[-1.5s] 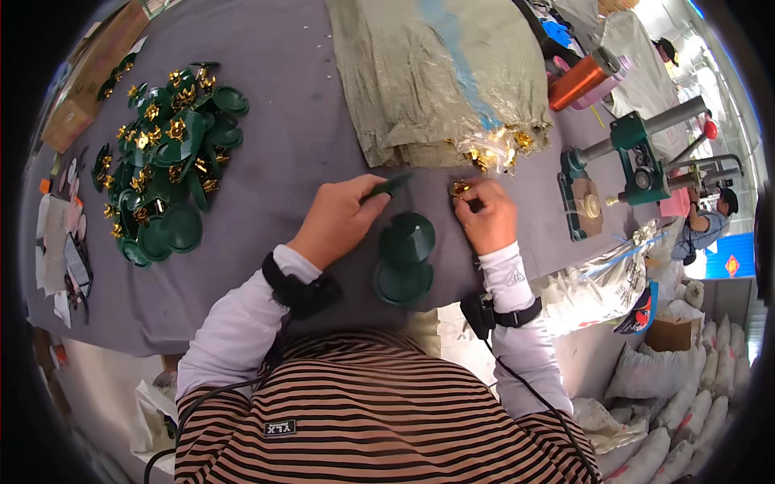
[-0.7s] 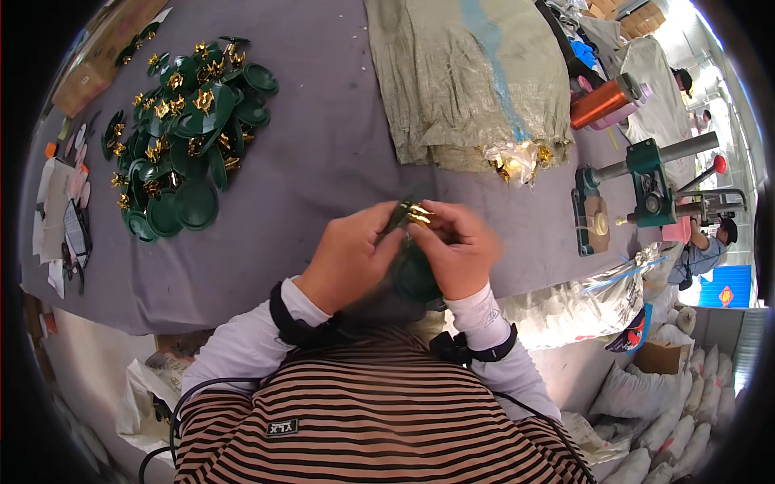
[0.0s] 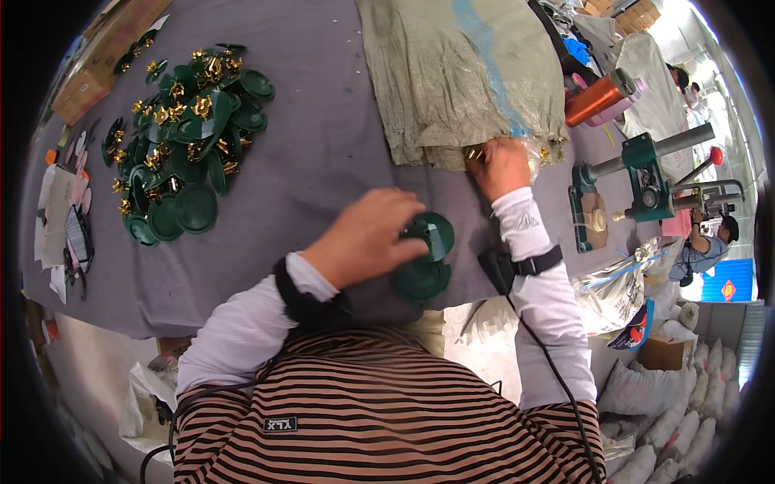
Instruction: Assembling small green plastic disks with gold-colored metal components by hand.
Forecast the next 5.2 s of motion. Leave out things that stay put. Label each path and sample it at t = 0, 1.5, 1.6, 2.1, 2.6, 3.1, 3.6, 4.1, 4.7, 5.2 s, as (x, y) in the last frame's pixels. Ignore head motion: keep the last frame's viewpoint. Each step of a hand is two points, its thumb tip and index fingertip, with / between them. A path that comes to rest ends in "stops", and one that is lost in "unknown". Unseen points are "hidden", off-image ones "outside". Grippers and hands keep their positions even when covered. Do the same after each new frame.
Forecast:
green plastic disk: (430, 235) (407, 205) (409, 207) (403, 218) hidden hidden hidden hidden hidden hidden
green plastic disk: (419, 277) (419, 277) (419, 277) (419, 277) (419, 277) (394, 244) (396, 247) (387, 219) (210, 95) (325, 90)
gold metal clip: (475, 154) (425, 217) (423, 218) hidden hidden hidden hidden hidden hidden hidden
gold metal clip: hidden hidden hidden hidden hidden (486, 201) (484, 205) (404, 234) (226, 103) (330, 81)
gold metal clip: hidden hidden hidden hidden hidden hidden hidden hidden (487, 159) (495, 182)
left hand: (420, 248)/(421, 209) (406, 231)/(407, 215) (404, 235)/(404, 216) (383, 239)/(399, 221) (196, 118)/(185, 90) (382, 247)/(397, 211) (387, 274)/(392, 241) (385, 241)/(386, 225) (208, 115)/(203, 110) (418, 274)/(432, 251)
right hand: (475, 160)/(488, 156) (424, 231)/(434, 213) (424, 231)/(433, 213) (415, 228)/(414, 216) (506, 200)/(507, 194) (486, 206)/(496, 190) (482, 215)/(490, 195) (403, 246)/(408, 224) (474, 187)/(479, 174) (496, 194)/(502, 188)

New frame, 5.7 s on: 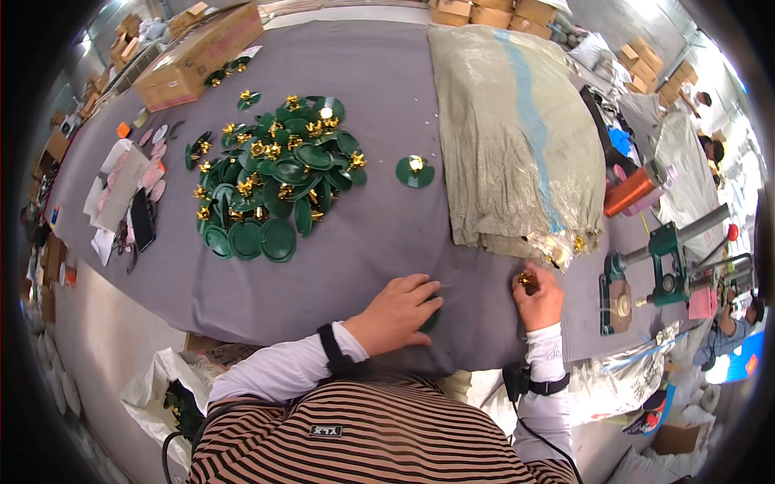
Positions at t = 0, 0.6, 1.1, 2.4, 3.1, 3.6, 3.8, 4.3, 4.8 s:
green plastic disk: (414, 172) (414, 172) (414, 172) (395, 179) (359, 190) (361, 189) (361, 191) (358, 186) (378, 193)
green plastic disk: (429, 317) (419, 291) (421, 296) hidden hidden hidden hidden hidden hidden
gold metal clip: (417, 163) (417, 163) (417, 163) (409, 171) (375, 186) (375, 185) (374, 186) (363, 181) (380, 185)
gold metal clip: (526, 280) (436, 304) (440, 304) hidden hidden hidden hidden hidden hidden
green disk with gold clip: (197, 150) (197, 150) (197, 150) (197, 150) (219, 141) (229, 135) (229, 135) hidden hidden
left hand: (425, 334)/(444, 300) (411, 259)/(437, 263) (407, 264)/(435, 268) (189, 192)/(184, 183) (205, 132)/(211, 138) (173, 195)/(165, 185) (162, 244)/(152, 232) (200, 216)/(191, 197) (291, 256)/(318, 218)
right hand: (518, 282)/(527, 270) (440, 314)/(448, 297) (439, 311)/(443, 293) (425, 187)/(420, 168) (406, 202)/(404, 186) (407, 200)/(403, 185) (406, 204)/(402, 187) (374, 199)/(376, 185) (407, 278)/(406, 257)

